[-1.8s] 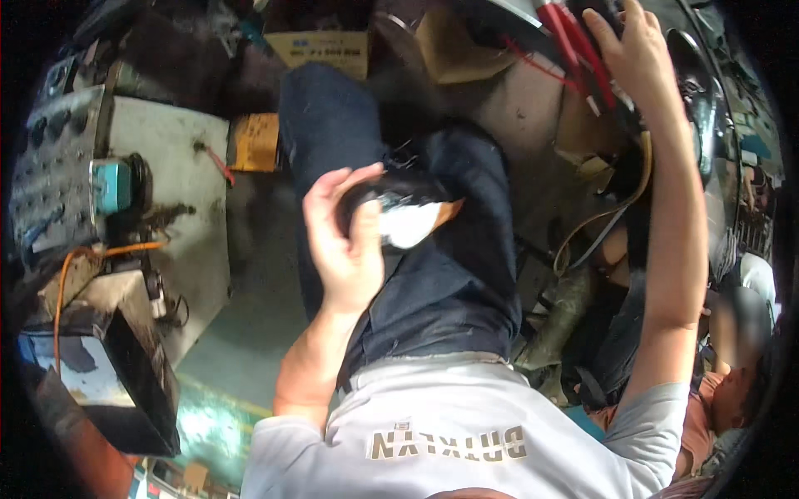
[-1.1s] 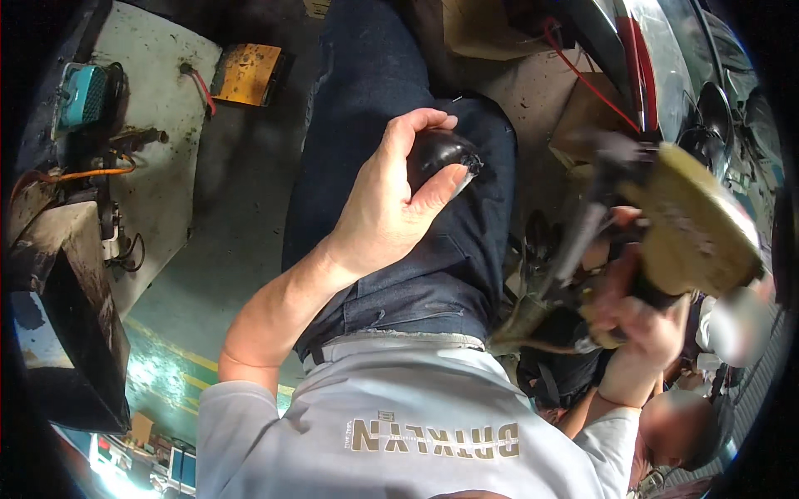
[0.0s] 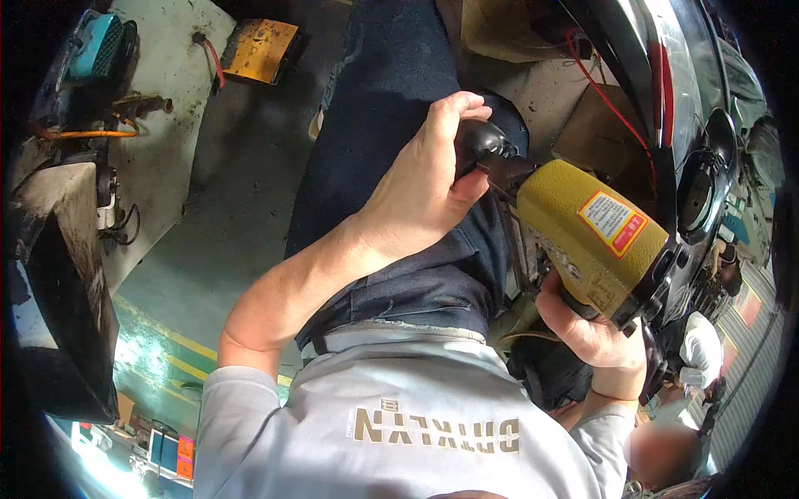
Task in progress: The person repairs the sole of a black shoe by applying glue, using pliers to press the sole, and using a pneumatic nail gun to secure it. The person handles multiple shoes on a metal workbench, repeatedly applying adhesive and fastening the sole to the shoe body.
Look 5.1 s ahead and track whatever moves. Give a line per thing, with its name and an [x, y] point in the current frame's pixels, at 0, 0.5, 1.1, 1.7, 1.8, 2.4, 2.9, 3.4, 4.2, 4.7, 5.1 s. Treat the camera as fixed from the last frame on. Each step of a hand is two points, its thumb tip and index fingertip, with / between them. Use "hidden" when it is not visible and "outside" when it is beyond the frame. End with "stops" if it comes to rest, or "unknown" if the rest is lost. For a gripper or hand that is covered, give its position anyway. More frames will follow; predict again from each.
black lace-up leather shoe: [482, 147] [473, 143] [446, 157] [472, 194] [458, 174] [499, 143] [465, 181] [416, 156] [448, 157] stops
yellow pneumatic nail gun: [584, 243] [653, 251] [700, 83] [696, 101] stops
red-handled lasting pliers: [660, 81] [660, 81] [660, 81] [660, 81] [660, 81] [660, 81] [660, 81] [663, 79] [469, 205] [474, 202] [471, 198]
left hand: [485, 169]/[477, 101] [484, 161]/[466, 98] [460, 175]/[438, 141] [366, 46]/[488, 51] [422, 34]/[487, 37] [439, 98]/[475, 114] [357, 106]/[445, 34] [436, 168]/[384, 108] [403, 112]/[425, 111] [410, 115]/[430, 114] [412, 116]/[425, 115]
right hand: [544, 309]/[545, 275] [605, 309]/[618, 244] [693, 86]/[700, 90] [507, 267]/[468, 201] [462, 308]/[472, 174] [452, 252]/[543, 183] [530, 201]/[516, 161] [644, 85]/[667, 69] [467, 244]/[456, 220] [470, 246]/[472, 200] [465, 219]/[471, 190]

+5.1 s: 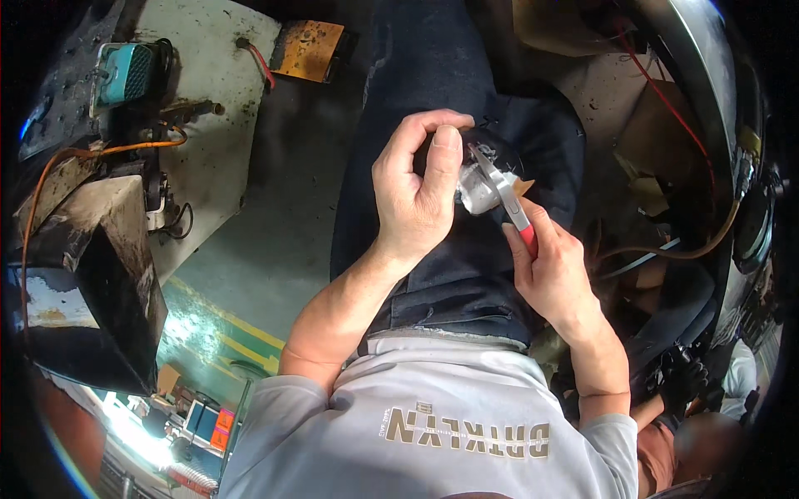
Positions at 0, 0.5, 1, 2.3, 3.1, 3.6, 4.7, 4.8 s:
black lace-up leather shoe: [482, 172] [494, 149] [502, 156] [491, 154] [491, 173] [481, 180] stops
yellow pneumatic nail gun: [747, 119] [747, 119] [747, 119] [747, 119] [747, 119] hidden [594, 268] [594, 265]
red-handled lasting pliers: [514, 210] [509, 194] [495, 202] [481, 212] [622, 228] [722, 86] stops
left hand: [443, 128]/[460, 124] [451, 111]/[468, 111] [453, 117]/[464, 115] [471, 128]/[445, 103] [482, 165]/[475, 115] [426, 167]/[401, 117] [494, 213]/[472, 148] [491, 212]/[474, 151]
right hand: [508, 232]/[513, 202] [505, 222]/[512, 192] [493, 233]/[502, 204] [469, 238]/[477, 216] [610, 271]/[604, 245] unknown

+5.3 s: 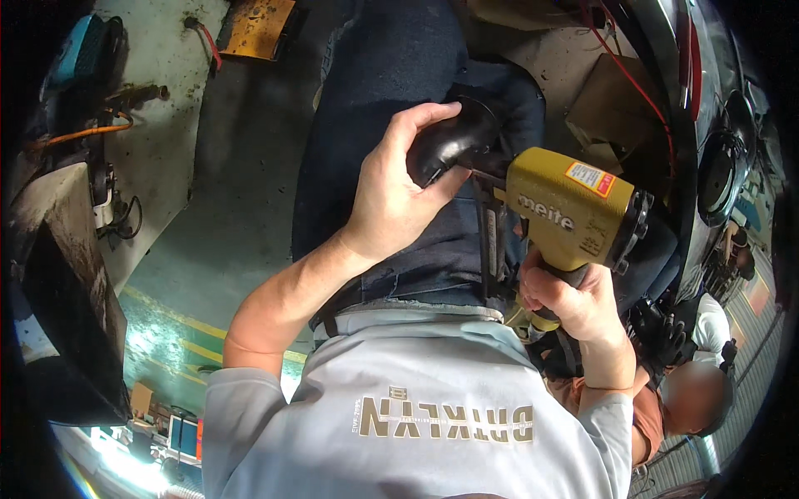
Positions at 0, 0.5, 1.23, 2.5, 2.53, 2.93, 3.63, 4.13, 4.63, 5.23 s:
black lace-up leather shoe: [454, 141] [451, 142] [454, 149] [520, 150] [517, 146] [507, 139] [501, 139] [481, 157] [585, 234] [753, 262]
yellow pneumatic nail gun: [564, 222] [563, 239] [556, 243] [714, 94] stops
red-handled lasting pliers: [690, 69] [690, 69] [690, 69] [687, 36] [687, 39] [615, 117] [589, 86] [693, 35] [684, 31] [684, 31]
left hand: [463, 172]/[451, 110] [458, 181]/[450, 111] [462, 188]/[457, 124] [518, 116]/[520, 65] [513, 116]/[517, 70] [504, 134]/[517, 90] [498, 124]/[500, 82] [460, 141]/[471, 89] [607, 106]/[633, 47] [620, 147]/[614, 129]
right hand: [530, 280]/[525, 254] [521, 303]/[519, 281] [538, 295]/[534, 268] [668, 21]/[677, 25] [670, 30]/[676, 31] [598, 156]/[604, 123] [594, 137]/[605, 121] [682, 46]/[697, 46] [585, 279]/[532, 215] [734, 263]/[735, 242]

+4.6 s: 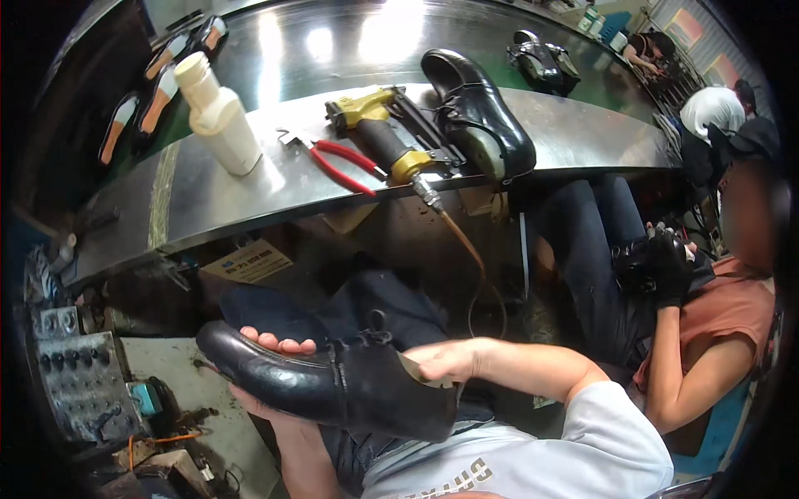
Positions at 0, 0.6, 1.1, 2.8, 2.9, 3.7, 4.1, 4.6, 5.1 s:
black lace-up leather shoe: [331, 384] [565, 104] [533, 85] stops
yellow pneumatic nail gun: [387, 135] [387, 135] [387, 135] [368, 148] [369, 148] [374, 131] stops
black lace-up leather shoe: [478, 116] [478, 116] [465, 117] [513, 138] [514, 137] [506, 104] stops
left hand: [231, 387]/[247, 330] [333, 318]/[349, 293] [318, 334]/[328, 317] [427, 232]/[411, 216] [424, 228]/[413, 216] [444, 200]/[445, 197] [292, 248]/[315, 242] [147, 135]/[136, 139] [146, 109]/[144, 126]
right hand: [411, 381]/[371, 374] [574, 134]/[565, 116] [496, 97]/[505, 86] [515, 171]/[512, 159] [520, 152]/[506, 153] [506, 131]/[522, 96] [424, 169]/[414, 134] [227, 216]/[217, 202] [225, 231]/[219, 211]

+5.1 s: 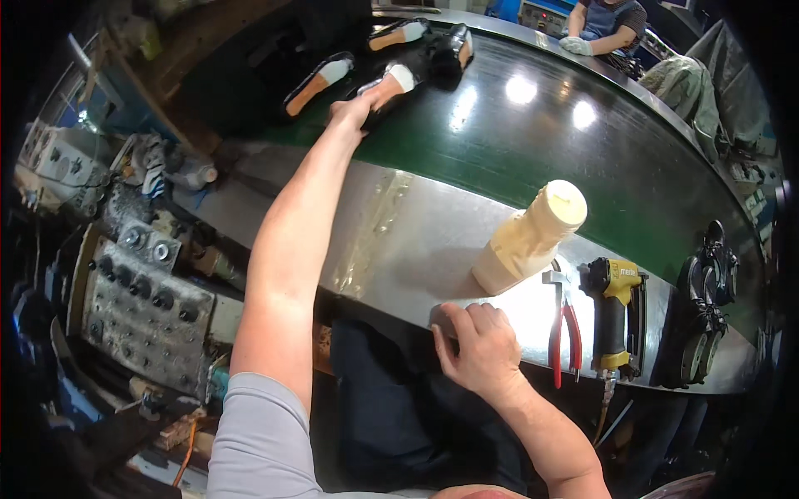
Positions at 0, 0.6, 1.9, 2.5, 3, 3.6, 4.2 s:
red-handled lasting pliers: [563, 322] [563, 322] [563, 322] [565, 326] [545, 381] [452, 485] [450, 490]
black shoe with white and tan underside: [387, 87] [331, 294] [423, 448] [405, 475] [400, 478] [403, 470] [408, 474]
left hand: [380, 93]/[363, 104] [308, 352]/[315, 328] [390, 482]/[362, 439] [374, 471]/[366, 446] [365, 467]/[367, 442] [392, 468]/[389, 448] [413, 490]/[397, 460]
right hand: [445, 328]/[452, 309] [454, 323]/[460, 310] [430, 471]/[418, 434] [545, 374]/[576, 343] [524, 416]/[530, 394] outside/[443, 489] outside/[441, 490]

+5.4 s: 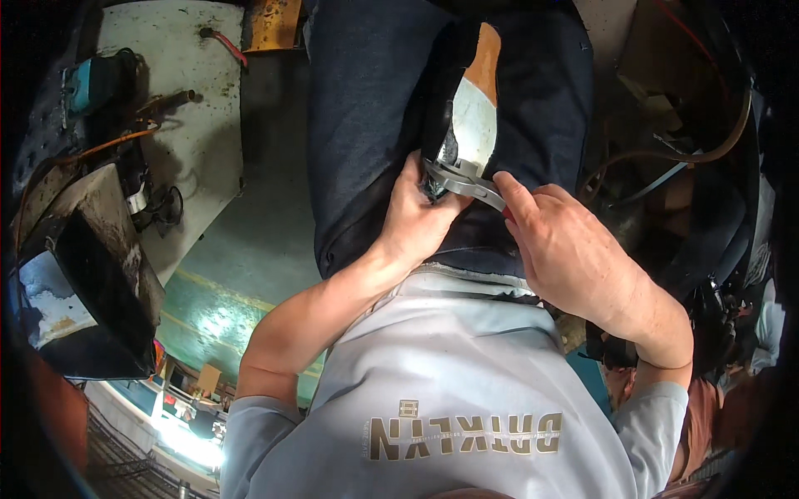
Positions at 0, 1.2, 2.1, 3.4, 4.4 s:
red-handled lasting pliers: [484, 192] [495, 200] [503, 159] [479, 123] [506, 212]
black shoe with white and tan underside: [464, 112] [457, 132] [456, 134] [462, 131] [465, 127]
left hand: [468, 189]/[458, 159] [433, 155]/[467, 155] [447, 155]/[453, 149] [461, 153]/[438, 149] [465, 132]/[468, 149]
right hand: [521, 229]/[510, 189] [510, 226]/[505, 206] [530, 191]/[528, 173] [508, 162]/[490, 119] [536, 236]/[529, 193]

